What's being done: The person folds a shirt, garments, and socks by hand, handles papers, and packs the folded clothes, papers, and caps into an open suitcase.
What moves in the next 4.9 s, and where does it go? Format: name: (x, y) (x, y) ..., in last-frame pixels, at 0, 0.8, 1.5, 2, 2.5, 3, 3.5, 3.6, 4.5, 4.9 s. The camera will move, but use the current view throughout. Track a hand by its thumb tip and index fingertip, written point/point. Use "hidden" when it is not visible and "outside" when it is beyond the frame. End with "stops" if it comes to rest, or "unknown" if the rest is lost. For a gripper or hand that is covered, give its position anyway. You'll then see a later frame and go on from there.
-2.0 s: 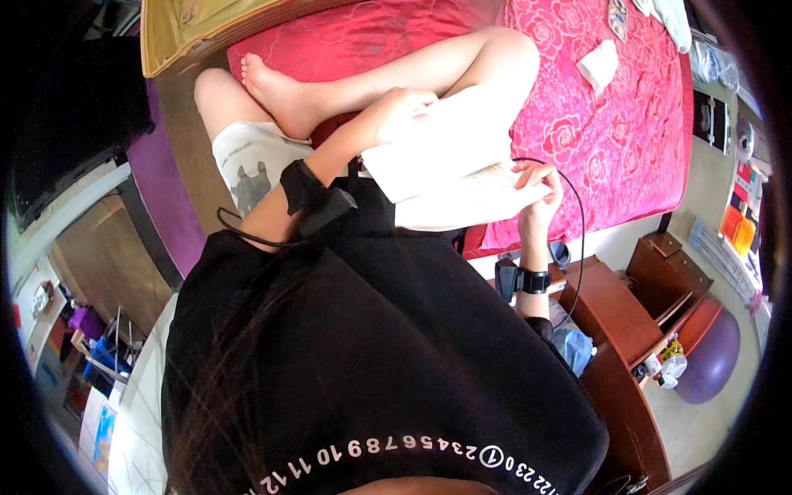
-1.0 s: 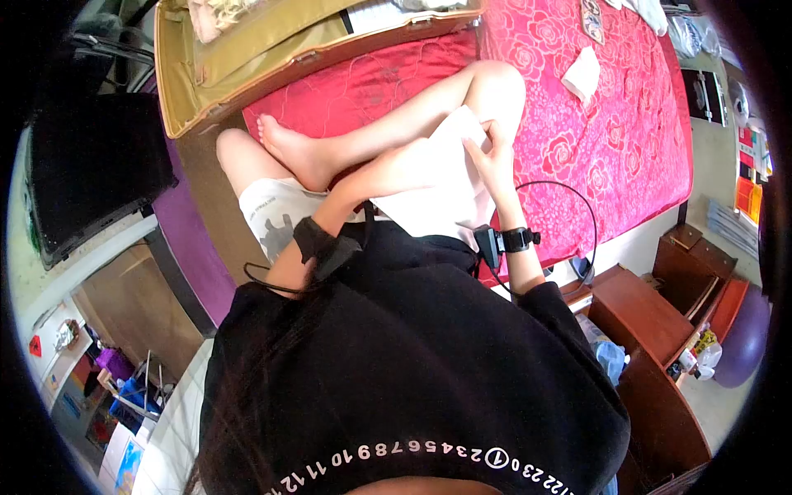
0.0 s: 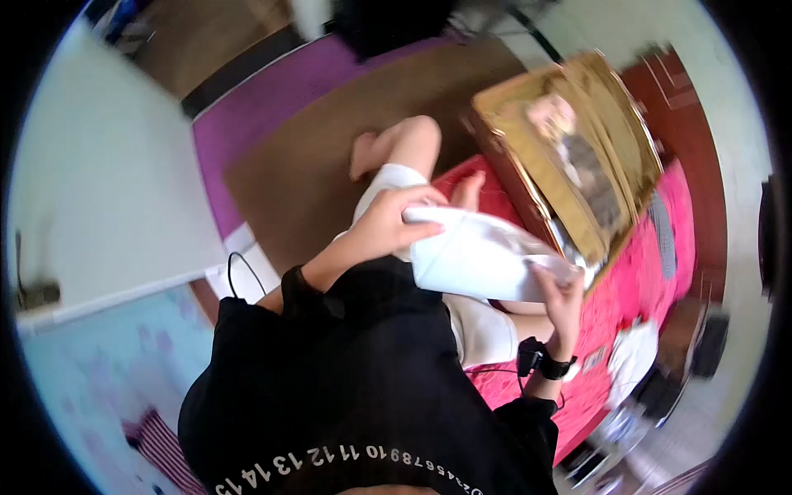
white paper notebook: (485, 257) (347, 135) (257, 193) (214, 99) (34, 143) hidden hidden hidden outside outside
left hand: (441, 230)/(446, 203) (279, 172)/(297, 160) (254, 213)/(254, 199) (232, 100)/(248, 104) unknown
right hand: (536, 272)/(544, 261) (420, 128)/(430, 117) (298, 172)/(289, 162) (234, 78)/(234, 80) unknown

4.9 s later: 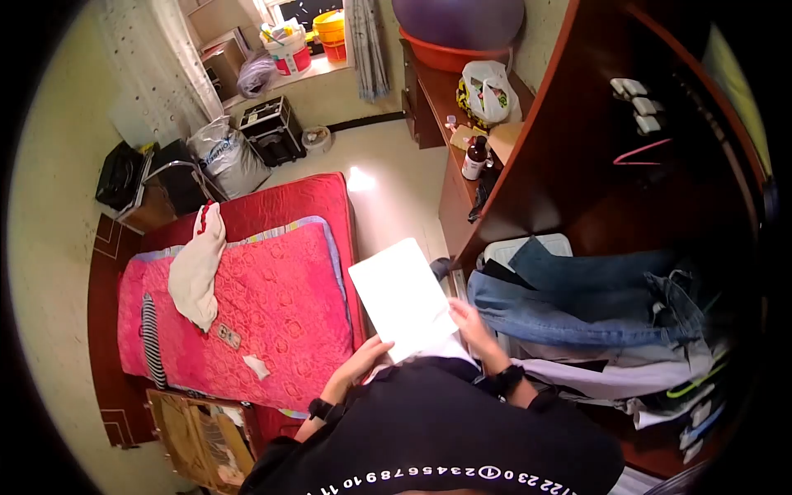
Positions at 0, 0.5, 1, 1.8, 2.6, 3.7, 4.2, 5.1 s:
white paper notebook: (402, 298) (432, 156) (564, 110) (544, 104) (476, 118) (415, 89) (431, 75) (444, 92)
beige baseball cap: hidden (560, 169) (560, 169) (560, 169) (560, 169) (560, 169) (560, 169) (537, 75)
left hand: (392, 340)/(400, 336) (408, 183)/(413, 186) (532, 101)/(533, 106) (514, 93)/(513, 97) (448, 138)/(451, 144) (399, 103)/(401, 107) (413, 83)/(413, 88) (423, 96)/(416, 102)
right hand: (448, 310)/(440, 303) (477, 178)/(474, 174) (505, 139)/(523, 133) (511, 143)/(515, 142) (496, 151)/(501, 136) (510, 140)/(534, 144) (535, 164)/(545, 171) (534, 58)/(538, 57)

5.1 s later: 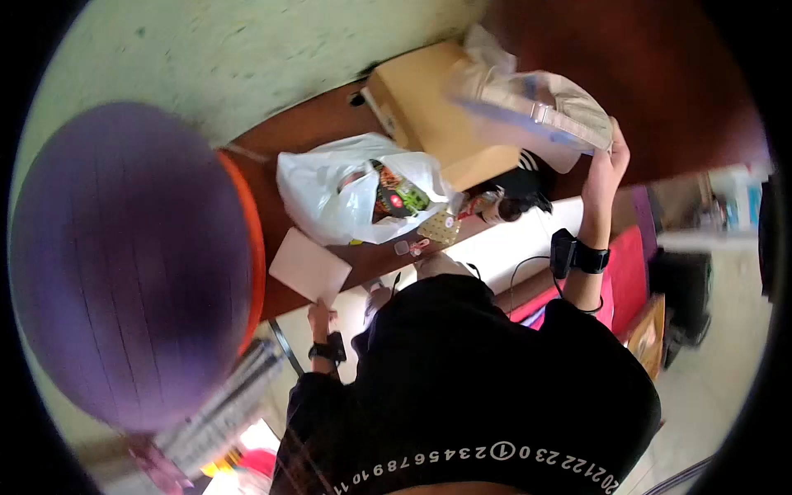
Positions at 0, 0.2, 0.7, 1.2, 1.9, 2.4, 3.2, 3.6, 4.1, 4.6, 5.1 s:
beige baseball cap: (538, 114) (546, 203) (582, 333) (596, 328) (656, 304) (672, 264) (681, 230) (698, 228) (700, 233) (706, 237) (713, 228)
left hand: (317, 297)/(326, 305) (342, 312)/(328, 318) (565, 326)/(565, 312) (615, 309)/(610, 301) (662, 284)/(668, 280) (687, 249)/(681, 262) (695, 219)/(692, 225) (703, 226)/(700, 229) (709, 228)/(707, 222) (712, 231)/(710, 234) (721, 229)/(719, 233)
right hand: (595, 130)/(590, 119) (619, 198)/(611, 180) (625, 343)/(625, 332) (605, 357)/(599, 348) (648, 328)/(654, 325) (664, 288)/(673, 276) (680, 253)/(687, 245) (707, 233)/(710, 233) (709, 242)/(707, 242) (714, 251)/(711, 249) (717, 244)/(716, 242)

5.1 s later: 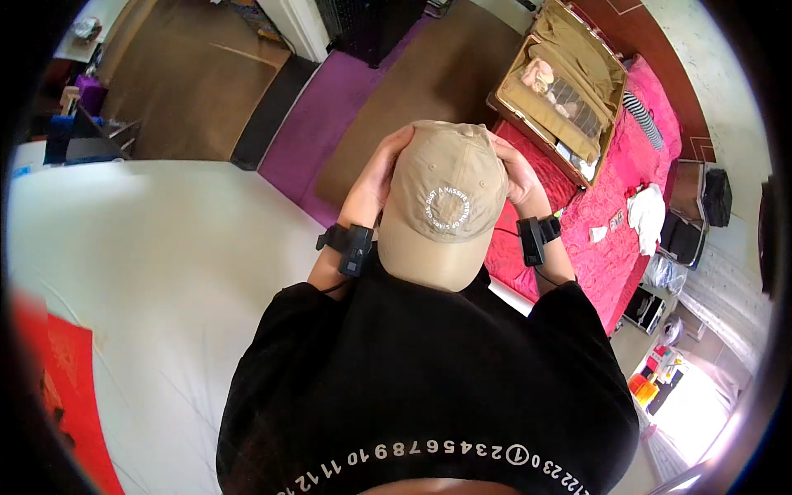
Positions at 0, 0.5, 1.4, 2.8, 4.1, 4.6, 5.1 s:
beige baseball cap: (443, 200) (471, 87) (571, 51) (599, 103) (584, 105) (569, 134) (557, 137)
left hand: (406, 132)/(427, 131) (447, 22)/(469, 35) (565, 32)/(567, 40) (608, 94)/(601, 102) (596, 121)/(585, 127) (554, 117)/(556, 124) (531, 114)/(531, 121)
right hand: (488, 140)/(467, 129) (510, 74)/(486, 68) (601, 71)/(591, 60) (597, 109)/(588, 109) (596, 118)/(586, 119) (571, 138)/(563, 139) (559, 145)/(551, 142)

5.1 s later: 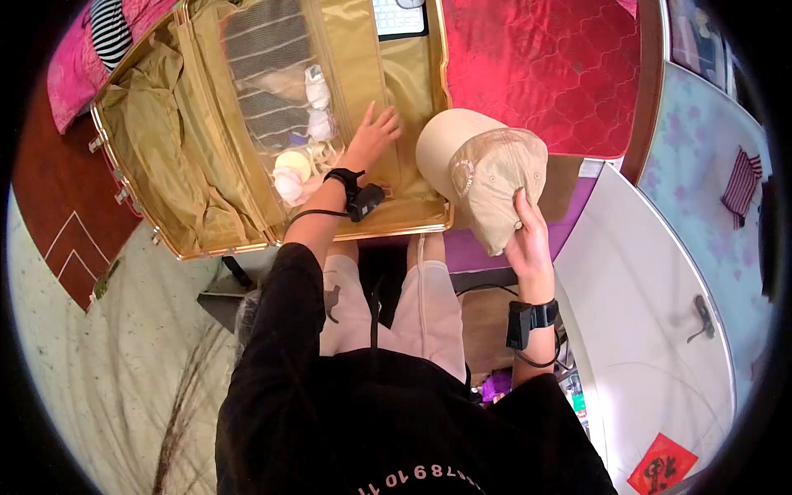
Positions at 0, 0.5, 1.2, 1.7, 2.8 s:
beige baseball cap: (485, 173) (474, 139) (358, 60) (335, 45) (349, 26)
tan suitcase divider flap with mesh pocket: (297, 99) (269, 87) (189, 138) (181, 140) (195, 127)
left hand: (386, 140)/(397, 128) (331, 182)/(330, 183) (198, 283)/(198, 279) (185, 288)/(183, 285) (202, 279)/(203, 272)
right hand: (523, 192)/(504, 178) (509, 164)/(488, 148) (386, 50)/(375, 52) (371, 20)/(360, 28) outside

